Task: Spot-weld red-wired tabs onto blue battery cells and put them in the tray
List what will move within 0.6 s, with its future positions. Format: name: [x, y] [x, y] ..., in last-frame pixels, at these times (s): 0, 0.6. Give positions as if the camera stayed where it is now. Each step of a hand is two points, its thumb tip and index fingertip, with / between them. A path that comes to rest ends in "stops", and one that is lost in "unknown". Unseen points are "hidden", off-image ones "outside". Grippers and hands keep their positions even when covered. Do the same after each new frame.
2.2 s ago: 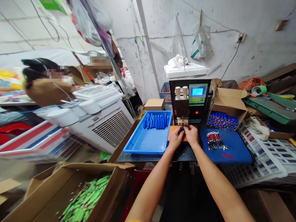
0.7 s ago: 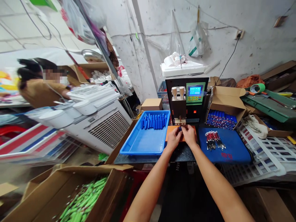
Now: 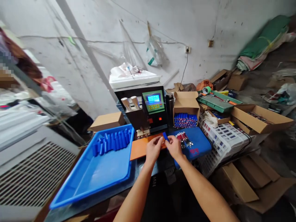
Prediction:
right hand: [166, 140]/[166, 138] [189, 114]/[187, 116]

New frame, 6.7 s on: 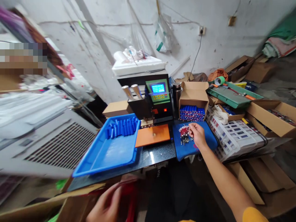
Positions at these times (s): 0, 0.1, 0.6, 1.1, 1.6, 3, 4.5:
red-wired metal tab: [189, 128] [182, 131] [166, 144] [158, 152] [163, 154] [164, 134] [152, 128]
right hand: [190, 124]/[190, 127] [183, 129]/[184, 132] [169, 140]/[169, 142] [157, 150]/[161, 152] [161, 152]/[164, 154] [163, 131]/[166, 133] [151, 127]/[151, 128]

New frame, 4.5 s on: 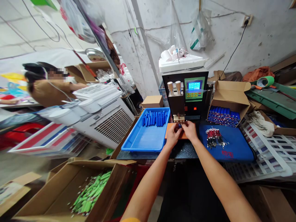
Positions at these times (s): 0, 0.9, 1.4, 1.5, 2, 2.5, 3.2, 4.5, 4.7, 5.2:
red-wired metal tab: [182, 125] [182, 127] [181, 132] [181, 133] [181, 131] [184, 128] [184, 125] [181, 124] hidden hidden
left hand: [182, 128]/[181, 125] [182, 128]/[182, 125] [180, 135]/[180, 136] [180, 135]/[181, 136] [179, 133]/[180, 133] [181, 135]/[184, 127] [181, 130]/[182, 130] [181, 129]/[182, 126] stops
right hand: [182, 123]/[181, 124] [183, 127]/[185, 130] [184, 127]/[186, 131] [184, 127]/[186, 131] [182, 130]/[183, 132] [186, 127]/[188, 131] [185, 125]/[187, 128] [182, 124]/[182, 126] stops

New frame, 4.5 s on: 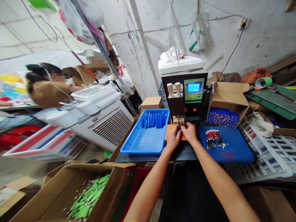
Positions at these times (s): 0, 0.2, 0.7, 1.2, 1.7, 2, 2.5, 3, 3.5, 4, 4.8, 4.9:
blue battery cell: [179, 128] [179, 128] [179, 128] [179, 129] [214, 125] hidden hidden hidden hidden hidden hidden hidden
left hand: [181, 131]/[181, 127] [180, 130]/[181, 128] [180, 131]/[181, 128] [183, 133]/[183, 131] [216, 127]/[214, 123] [233, 117]/[234, 113] [234, 118]/[234, 113] [234, 118]/[235, 114] [231, 117]/[234, 111] [199, 152]/[200, 148] [194, 151]/[196, 150] [194, 152]/[195, 150]
right hand: [181, 125]/[182, 127] [181, 125]/[181, 127] [181, 125]/[181, 127] [188, 131]/[187, 132] [240, 136]/[237, 135] [239, 136]/[236, 136] [239, 137]/[236, 136] [239, 137]/[236, 137] [239, 136]/[235, 136] [237, 135]/[233, 135] [211, 126]/[212, 128] [212, 124]/[213, 125]

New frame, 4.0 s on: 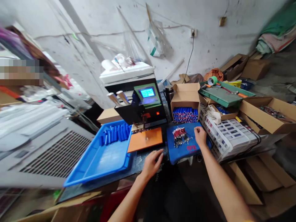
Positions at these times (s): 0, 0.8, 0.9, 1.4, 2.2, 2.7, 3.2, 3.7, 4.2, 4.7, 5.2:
blue battery cell: hidden hidden hidden hidden hidden hidden hidden [125, 145] [116, 143] [141, 134] [141, 135]
red-wired metal tab: hidden hidden hidden [177, 122] [149, 146] [145, 144] [150, 134] [152, 135] [151, 135] [150, 135] [143, 132]
left hand: [162, 154]/[164, 150] [158, 155]/[161, 153] [158, 155]/[161, 153] [157, 154]/[159, 150] [148, 149]/[150, 149] [133, 146]/[136, 147] [128, 136]/[131, 127] [124, 153]/[128, 145] [121, 145]/[121, 144] [144, 137]/[144, 136] [144, 137]/[144, 133]
right hand: [196, 128]/[194, 129] [175, 126]/[177, 127] [175, 123]/[177, 124] [174, 120]/[179, 122] [150, 141]/[152, 143] [144, 143]/[148, 144] [148, 135]/[151, 136] [150, 135]/[151, 136] [149, 135]/[151, 136] [149, 134]/[151, 136] [143, 131]/[144, 132]

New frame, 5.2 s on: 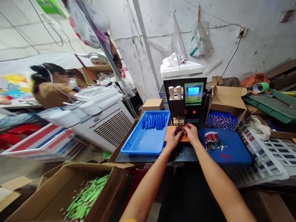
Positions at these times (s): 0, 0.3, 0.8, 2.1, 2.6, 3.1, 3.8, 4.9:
red-wired metal tab: [183, 126] [182, 126] [180, 126] [181, 126] [182, 129] [182, 135] [181, 134] [184, 129]
left hand: [182, 131]/[182, 128] [182, 131]/[181, 127] [181, 131]/[181, 128] [181, 131]/[182, 128] [181, 131]/[182, 129] [180, 136]/[181, 137] [179, 135]/[180, 135] [181, 132]/[182, 132]
right hand: [183, 126]/[183, 127] [182, 126]/[182, 127] [181, 126]/[181, 127] [181, 126]/[181, 128] [183, 129]/[185, 132] [185, 128]/[186, 132] [182, 132]/[183, 134] [185, 128]/[186, 130]

